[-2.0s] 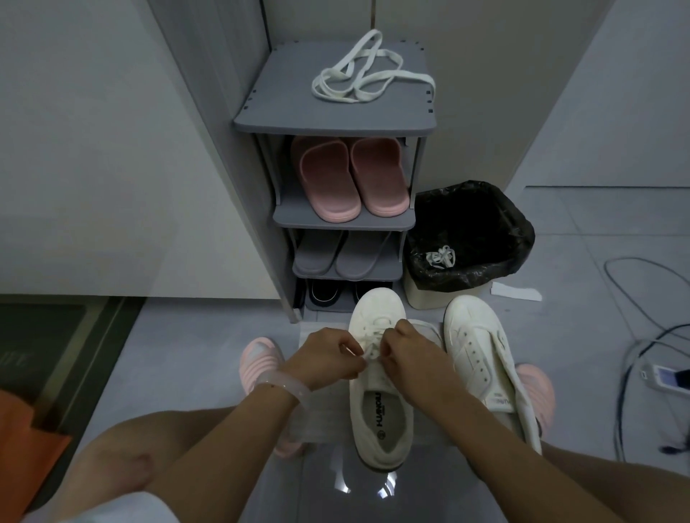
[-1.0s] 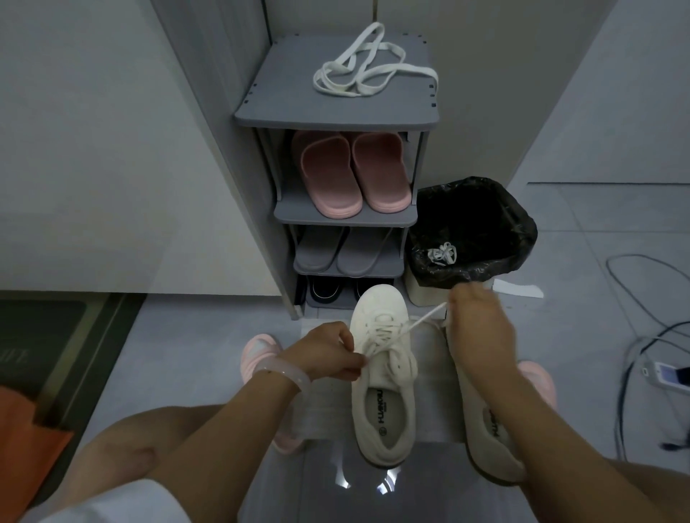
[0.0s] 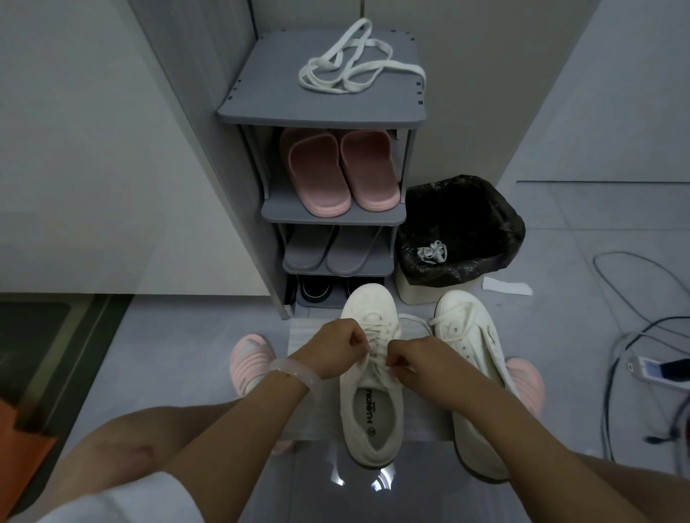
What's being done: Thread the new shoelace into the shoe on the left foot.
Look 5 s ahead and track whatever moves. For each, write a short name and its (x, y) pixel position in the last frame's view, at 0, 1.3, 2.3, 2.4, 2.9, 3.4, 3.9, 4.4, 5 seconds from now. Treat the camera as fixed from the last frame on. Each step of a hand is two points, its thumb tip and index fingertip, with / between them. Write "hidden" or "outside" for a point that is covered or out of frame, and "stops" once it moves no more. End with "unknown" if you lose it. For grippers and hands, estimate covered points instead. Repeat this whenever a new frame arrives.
left hand: (368, 340)/(365, 341) (353, 335)/(370, 331) (373, 368)/(357, 348) (365, 365)/(355, 348) (355, 365)/(353, 356) (370, 353)/(354, 349) (353, 357)/(347, 332) (377, 342)/(372, 346) (395, 361)/(393, 374)
right hand: (388, 362)/(387, 361) (394, 346)/(387, 345) (394, 348)/(391, 347) (394, 348)/(390, 348) (420, 328)/(417, 336) (373, 354)/(384, 330) (385, 369)/(409, 371) (389, 381)/(414, 399) (409, 336)/(406, 341)

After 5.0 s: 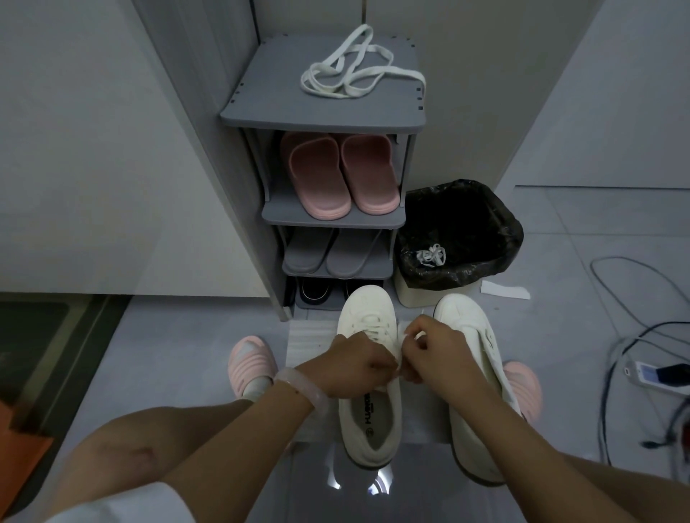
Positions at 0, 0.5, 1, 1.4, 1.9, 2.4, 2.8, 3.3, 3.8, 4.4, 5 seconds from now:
white flat shoelace: (385, 341) (371, 343) (380, 312) (369, 327) (377, 335) (377, 337) (377, 337) (373, 335) (356, 333) (375, 340) (370, 343)
left hand: (394, 363)/(392, 376) (269, 264)/(279, 259) (371, 300)/(378, 326) (333, 299)/(347, 301) (384, 362)/(367, 369) (374, 363)/(386, 356) (380, 364)/(389, 357) (375, 356)/(376, 357) (309, 271)/(318, 275) (378, 354)/(371, 358) (374, 359)/(368, 352)
right hand: (407, 338)/(405, 343) (461, 274)/(464, 269) (468, 256)/(468, 252) (499, 273)/(478, 275) (410, 354)/(402, 357) (393, 353)/(393, 355) (397, 358)/(398, 364) (378, 372)/(371, 344) (374, 373)/(365, 347) (381, 373)/(378, 320) (382, 356)/(390, 358)

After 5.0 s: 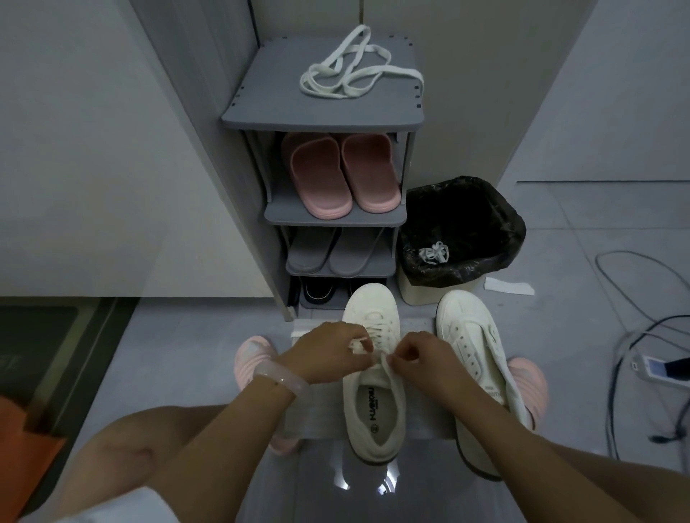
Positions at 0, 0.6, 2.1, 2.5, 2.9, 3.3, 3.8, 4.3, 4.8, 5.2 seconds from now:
white flat shoelace: (373, 340) (376, 342) (375, 340) (383, 343) (372, 342) (350, 323) (364, 323) (370, 329) (371, 339) (372, 339)
left hand: (377, 356)/(372, 349) (380, 366)/(376, 368) (376, 336)/(376, 345) (334, 292)/(340, 280) (331, 329)/(332, 327) (324, 276)/(350, 296) (348, 289)/(326, 278) (370, 335)/(367, 341) (351, 357)/(345, 354) (351, 351)/(344, 348)
right hand: (386, 353)/(394, 355) (395, 347)/(394, 350) (374, 369)/(372, 329) (443, 306)/(430, 323) (374, 355)/(373, 344) (345, 344)/(339, 357) (358, 327)/(351, 338) (371, 320)/(356, 326) (376, 363)/(360, 361) (376, 365)/(357, 361)

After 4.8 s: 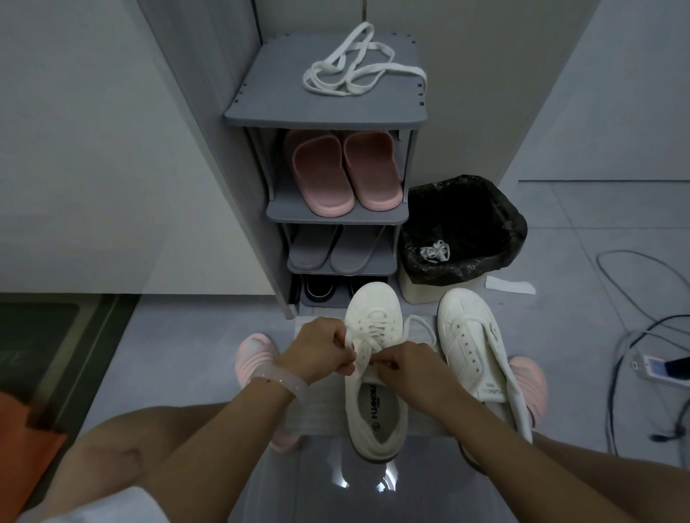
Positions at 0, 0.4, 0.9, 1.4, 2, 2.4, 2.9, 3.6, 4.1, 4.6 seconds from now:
left hand: (353, 354)/(347, 351) (352, 348)/(346, 345) (359, 359)/(353, 357) (365, 353)/(355, 358) (369, 371)/(351, 366) (361, 366)/(351, 370) (359, 364)/(347, 370) (365, 366)/(353, 362) (371, 362)/(368, 325) (371, 365)/(366, 335)
right hand: (378, 361)/(361, 358) (378, 362)/(358, 358) (373, 362)/(361, 356) (370, 358)/(365, 356) (397, 329)/(395, 332) (360, 360)/(358, 355) (456, 301)/(452, 304) (405, 324)/(404, 326) (401, 337)/(396, 328) (389, 340)/(393, 332)

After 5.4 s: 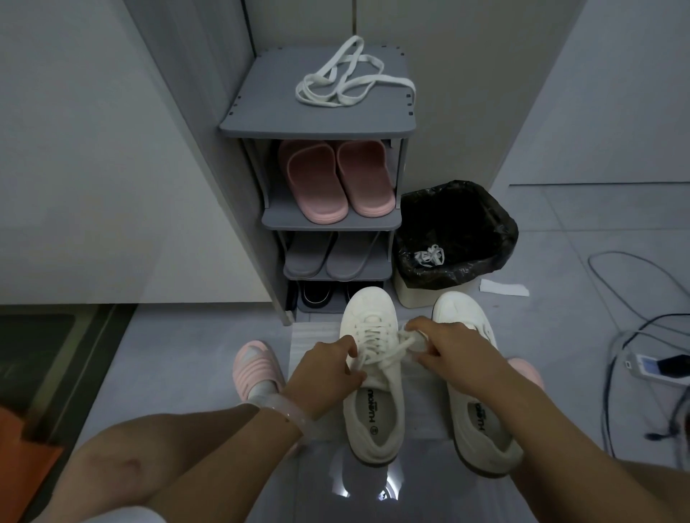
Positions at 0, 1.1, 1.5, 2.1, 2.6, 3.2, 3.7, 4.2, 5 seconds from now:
white flat shoelace: (383, 347) (370, 373) (371, 359) (372, 356) (372, 355) stops
left hand: (364, 366)/(356, 349) (351, 405)/(373, 397) (361, 353)/(363, 351) (359, 344)/(361, 347) (359, 340)/(361, 344) (349, 335)/(358, 339) (356, 337)/(362, 342) (357, 330)/(356, 335) (356, 328)/(360, 331)
right hand: (410, 349)/(405, 334) (377, 429)/(387, 435) (378, 359)/(383, 355) (381, 350)/(385, 348) (384, 346)/(385, 350) (393, 335)/(388, 335) (382, 340)/(382, 340) (380, 338)/(386, 338) (383, 334)/(384, 336)

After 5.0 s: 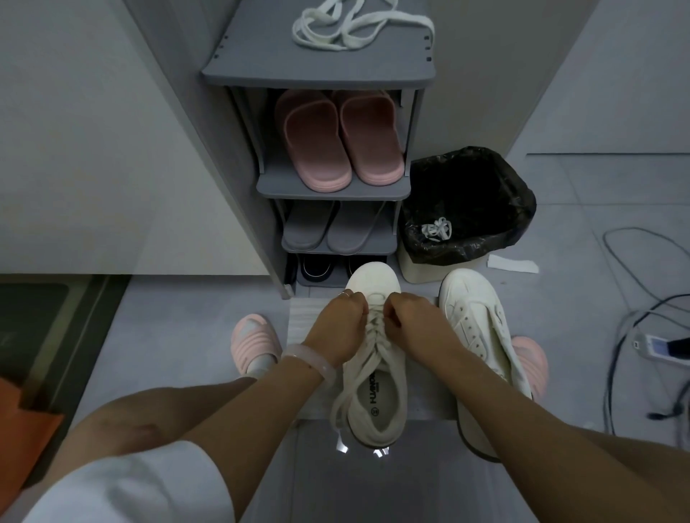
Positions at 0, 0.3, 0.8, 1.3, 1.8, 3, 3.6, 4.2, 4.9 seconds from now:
left hand: (358, 306)/(362, 308) (362, 301)/(360, 304) (359, 305)/(359, 305) (359, 296)/(357, 295) (376, 296)/(372, 296) (354, 350)/(343, 330) (369, 370)/(346, 334) (369, 350)/(359, 327) (367, 381)/(352, 379)
right hand: (387, 313)/(387, 315) (390, 311)/(391, 310) (386, 304)/(388, 305) (387, 303)/(390, 303) (399, 311)/(396, 303) (388, 353)/(401, 320) (377, 358)/(397, 329) (392, 367)/(398, 327) (386, 347)/(399, 318)

